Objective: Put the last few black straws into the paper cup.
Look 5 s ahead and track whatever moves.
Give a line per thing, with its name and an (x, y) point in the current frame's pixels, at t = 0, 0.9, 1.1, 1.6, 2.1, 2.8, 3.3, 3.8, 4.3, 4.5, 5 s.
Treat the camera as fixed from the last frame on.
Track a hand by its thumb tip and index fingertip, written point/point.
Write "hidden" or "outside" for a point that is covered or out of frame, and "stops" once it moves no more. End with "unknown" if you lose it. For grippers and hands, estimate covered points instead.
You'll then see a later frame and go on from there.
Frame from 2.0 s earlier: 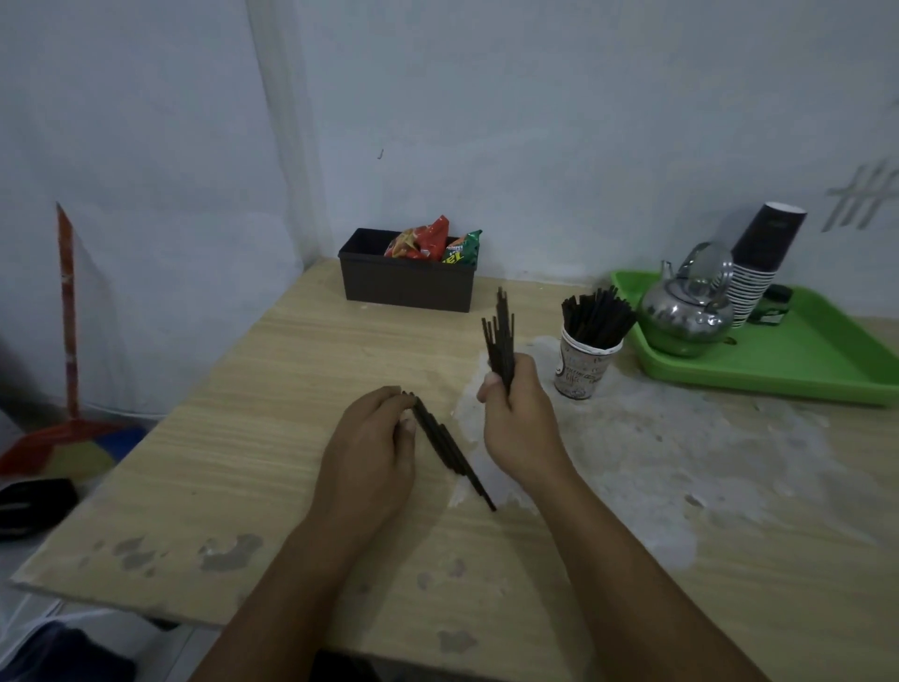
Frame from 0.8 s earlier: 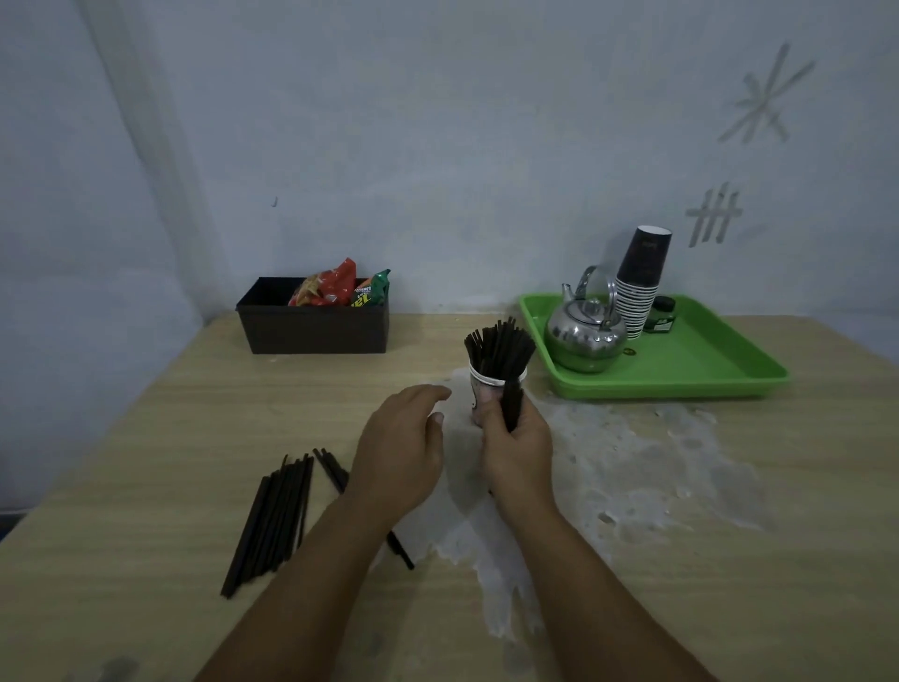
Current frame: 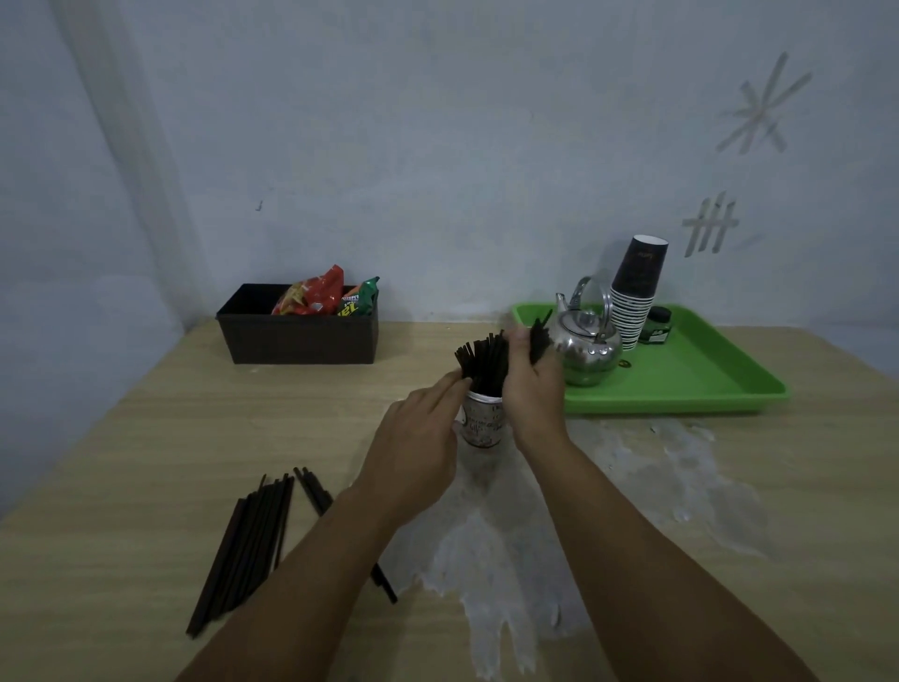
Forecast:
bunch of black straws: (244, 548) (244, 548) (244, 548) (268, 530) (249, 540) (289, 502) (357, 436) (465, 440) (530, 419) (564, 412) (543, 358)
bunch of black straws: (316, 494) (316, 494) (316, 494) (313, 526) (256, 529) (277, 522) (292, 516) stops
left hand: (451, 425)/(468, 372) (452, 427)/(466, 369) (433, 432)/(433, 380) (250, 511)/(255, 491) (169, 574)/(187, 544) (184, 565)/(195, 553) (223, 527)/(244, 499) (381, 477)/(393, 450) (430, 414)/(442, 388) (438, 398)/(459, 358) (452, 421)/(469, 389)
right hand: (519, 325)/(501, 332) (514, 337)/(532, 308) (496, 355)/(505, 323) (348, 493)/(365, 503) (229, 526)/(304, 502) (304, 519)/(311, 505) (348, 455)/(348, 452) (433, 422)/(435, 428) (507, 383)/(489, 414) (575, 360)/(541, 399) (574, 303)/(525, 327)

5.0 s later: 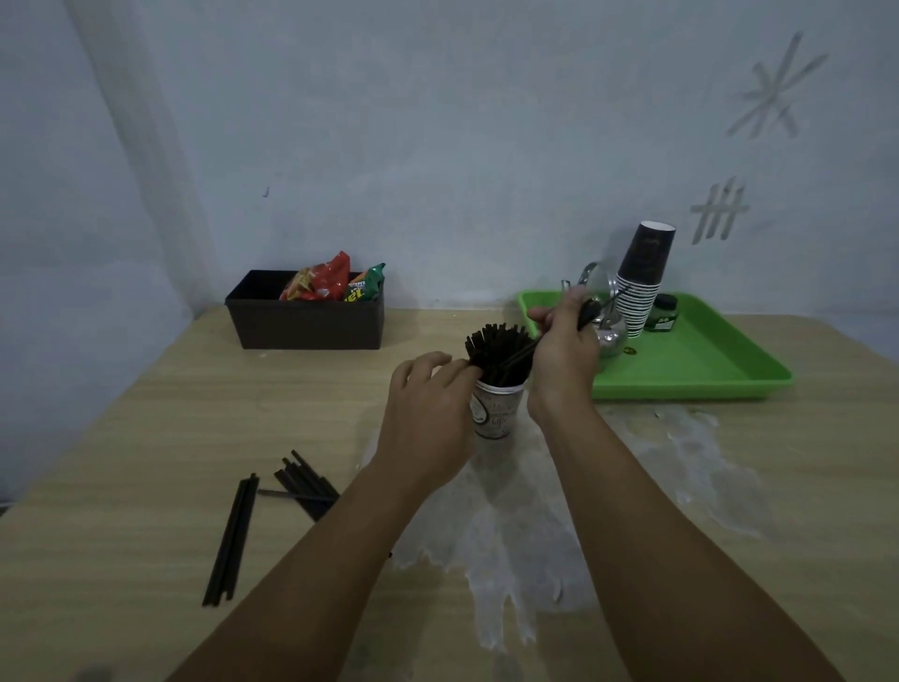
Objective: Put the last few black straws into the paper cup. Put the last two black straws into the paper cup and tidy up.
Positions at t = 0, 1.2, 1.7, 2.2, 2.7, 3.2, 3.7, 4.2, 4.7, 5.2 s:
bunch of black straws: (309, 488) (309, 488) (309, 488) (266, 505) (279, 506) (281, 504) (379, 419) (489, 414) (579, 363) (545, 337)
left hand: (457, 403)/(474, 373) (441, 423)/(451, 395) (244, 484)/(250, 468) (163, 535)/(178, 512) (202, 529)/(215, 512) (223, 521)/(238, 503) (288, 497)/(300, 480) (398, 464)/(407, 445) (464, 419)/(482, 370) (469, 428)/(485, 367)
right hand: (579, 287)/(530, 310) (545, 341)/(551, 319) (335, 474)/(347, 454) (197, 536)/(307, 486) (303, 516)/(305, 504) (323, 522)/(318, 496) (380, 430)/(376, 410) (461, 399)/(456, 424) (605, 317)/(563, 334) (532, 314)/(514, 310)

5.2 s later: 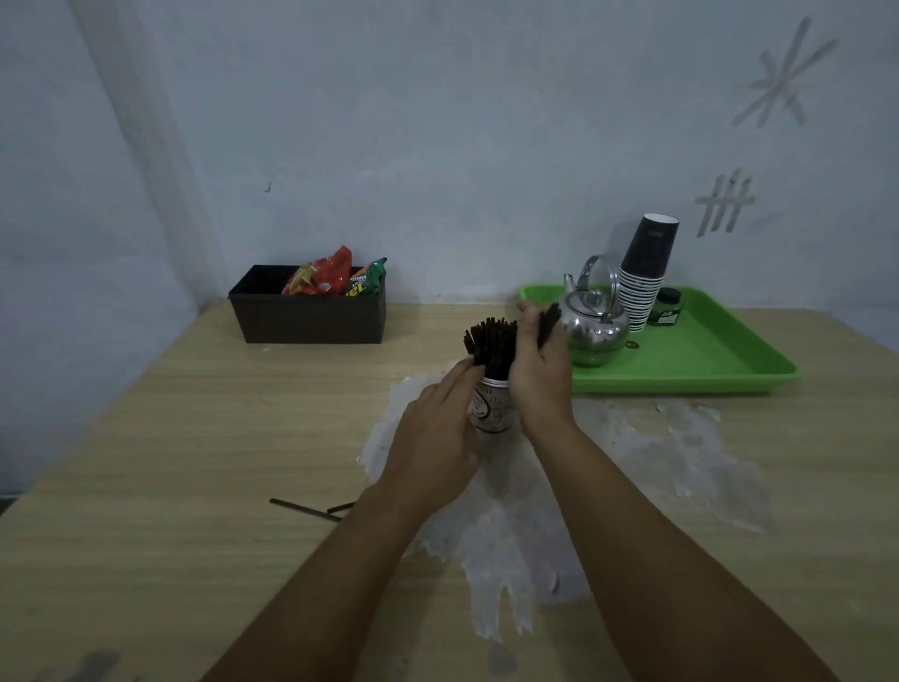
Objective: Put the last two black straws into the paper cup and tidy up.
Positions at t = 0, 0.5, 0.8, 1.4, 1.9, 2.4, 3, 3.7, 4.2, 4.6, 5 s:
single black straw: (308, 509) (308, 509) (308, 509) (308, 509) (293, 550) (320, 517) (431, 467) (570, 352) (532, 334) hidden hidden
single black straw: (343, 506) (343, 506) (343, 506) (343, 506) (332, 530) (407, 440) (463, 424) (575, 350) (535, 334) hidden hidden
left hand: (468, 420)/(484, 360) (470, 422)/(484, 359) (470, 419)/(485, 359) (330, 458)/(347, 435) (282, 520)/(294, 501) (296, 501)/(302, 502) (430, 462)/(426, 458) (462, 411)/(478, 372) (465, 413)/(486, 361) (465, 414)/(487, 357) (438, 409)/(439, 373)
right hand: (531, 307)/(513, 303) (547, 317)/(568, 291) (530, 323)/(533, 299) (384, 459)/(370, 456) (379, 488)/(374, 495) (437, 431)/(428, 422) (452, 408)/(435, 423) (596, 312)/(558, 314) (512, 325)/(546, 298) (515, 323)/(515, 302) (469, 401)/(525, 349)

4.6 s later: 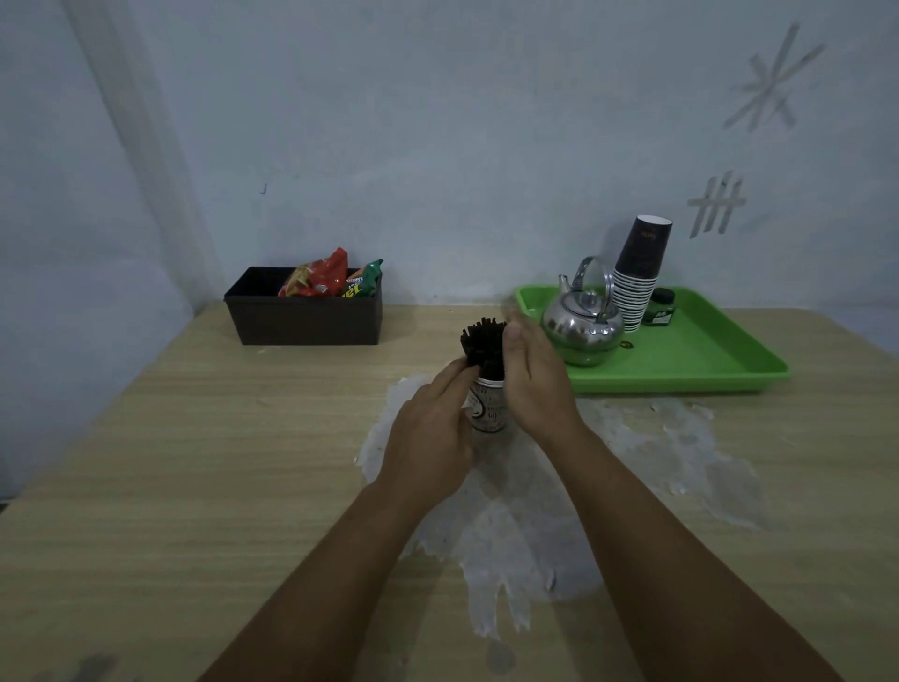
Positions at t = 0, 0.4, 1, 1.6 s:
patterned white paper cup: (489, 402) (493, 393) (471, 345) (458, 305)
left hand: (462, 414)/(483, 357) (435, 410)/(436, 373) (448, 400)/(430, 374) (449, 397)/(433, 377)
right hand: (511, 323)/(511, 302) (466, 401)/(522, 349) (455, 362)/(486, 344) (448, 318)/(473, 309)

